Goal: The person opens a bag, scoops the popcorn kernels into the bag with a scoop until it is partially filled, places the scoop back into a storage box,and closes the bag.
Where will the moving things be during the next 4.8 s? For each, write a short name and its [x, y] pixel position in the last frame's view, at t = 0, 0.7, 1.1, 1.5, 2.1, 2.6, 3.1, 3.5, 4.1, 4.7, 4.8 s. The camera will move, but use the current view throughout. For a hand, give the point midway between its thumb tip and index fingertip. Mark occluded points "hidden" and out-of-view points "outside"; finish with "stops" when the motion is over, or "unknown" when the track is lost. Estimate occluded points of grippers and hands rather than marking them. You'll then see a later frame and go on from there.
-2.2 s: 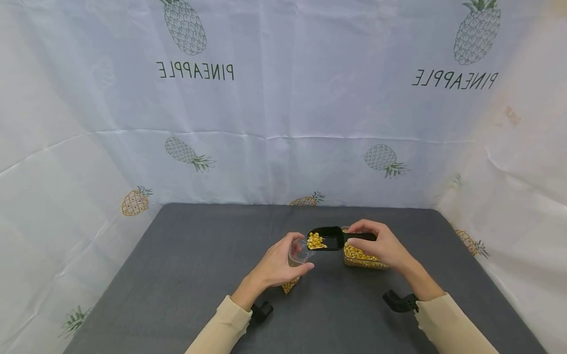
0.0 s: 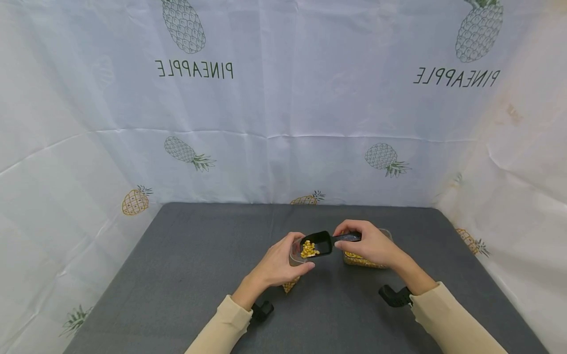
black plastic scoop: [325, 242] [323, 242] [322, 242] [321, 243] [322, 242] [329, 242] [342, 241] [352, 242] [373, 244] [389, 246] [391, 246]
right hand: [336, 244] [333, 243] [331, 244] [331, 245] [330, 245] [339, 244] [354, 244] [366, 244] [386, 246] [403, 248] [404, 248]

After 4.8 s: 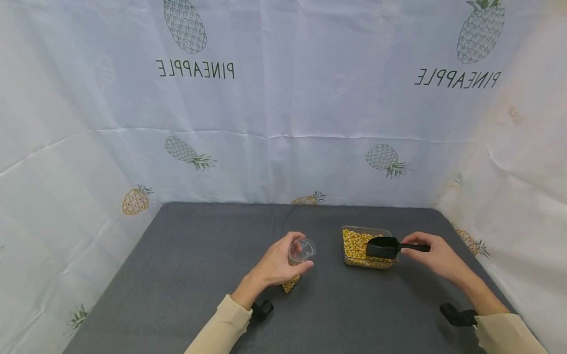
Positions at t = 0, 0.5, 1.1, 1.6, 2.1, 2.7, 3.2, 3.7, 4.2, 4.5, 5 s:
black plastic scoop: [392, 247] [395, 247] [389, 247] [383, 249] [380, 250] [378, 248] [376, 249] [373, 249] [377, 249] [382, 247] [388, 248]
right hand: [404, 249] [406, 248] [399, 250] [390, 251] [387, 252] [384, 249] [382, 251] [379, 252] [385, 251] [392, 250] [402, 251]

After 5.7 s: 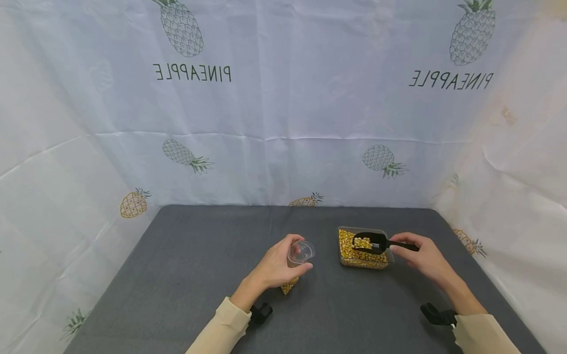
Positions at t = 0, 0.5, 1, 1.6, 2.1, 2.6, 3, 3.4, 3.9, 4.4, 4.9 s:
black plastic scoop: [380, 243] [369, 237] [355, 233] [340, 233] [331, 239] [327, 242] [325, 244] [321, 243] [319, 240] [323, 241] [335, 240]
right hand: [394, 246] [383, 241] [371, 236] [354, 235] [344, 240] [339, 243] [335, 244] [331, 243] [328, 240] [333, 241] [346, 241]

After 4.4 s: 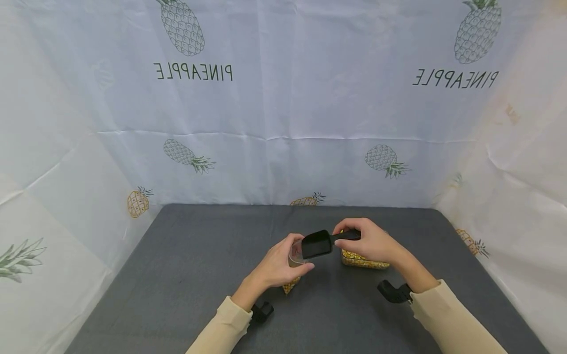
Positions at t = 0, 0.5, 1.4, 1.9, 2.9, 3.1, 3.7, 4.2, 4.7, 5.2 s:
black plastic scoop: [325, 242] [338, 242] [363, 242] [378, 245] [386, 250] [385, 251] [378, 247] [374, 247] [375, 248] [379, 247]
right hand: [336, 243] [349, 242] [377, 244] [391, 246] [398, 252] [396, 253] [386, 248] [381, 249] [383, 250] [388, 250]

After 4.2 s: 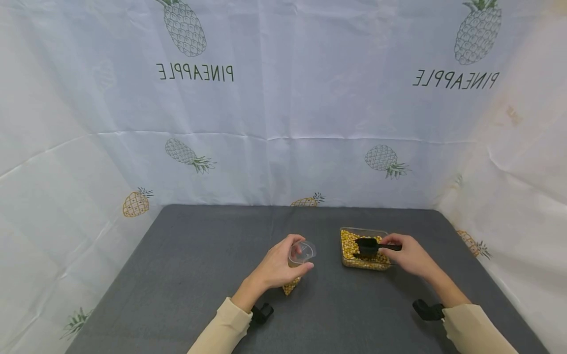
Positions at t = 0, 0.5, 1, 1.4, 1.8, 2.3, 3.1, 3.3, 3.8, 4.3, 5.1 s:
black plastic scoop: [374, 247] [375, 248] [379, 247] [381, 245] [382, 240] [373, 236] [347, 240] [341, 242] [330, 245] [326, 244] [323, 244]
right hand: [381, 249] [383, 251] [389, 250] [393, 249] [395, 245] [388, 241] [363, 244] [356, 245] [344, 247] [337, 246] [334, 246]

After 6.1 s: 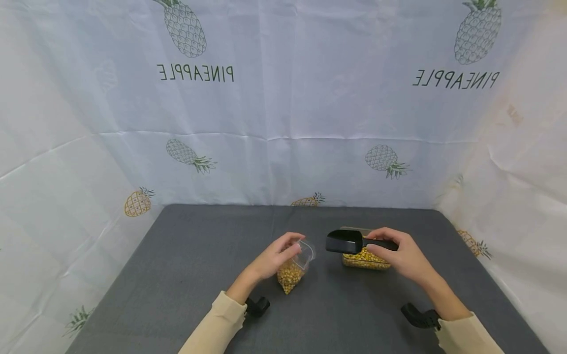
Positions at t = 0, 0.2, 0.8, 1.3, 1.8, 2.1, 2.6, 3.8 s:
black plastic scoop: [354, 242] [360, 242] [381, 244] [385, 253] [385, 253] [382, 253] [376, 252] [386, 254]
clear zip bag with kernels: [295, 266] [295, 266] [293, 267] [292, 268] [291, 266] [295, 263] [298, 259] [300, 254]
left hand: [303, 245] [299, 242] [301, 246] [299, 246] [297, 244] [297, 243] [296, 240] [294, 235]
right hand: [370, 245] [376, 245] [395, 249] [397, 257] [398, 260] [400, 259] [379, 250] [325, 249]

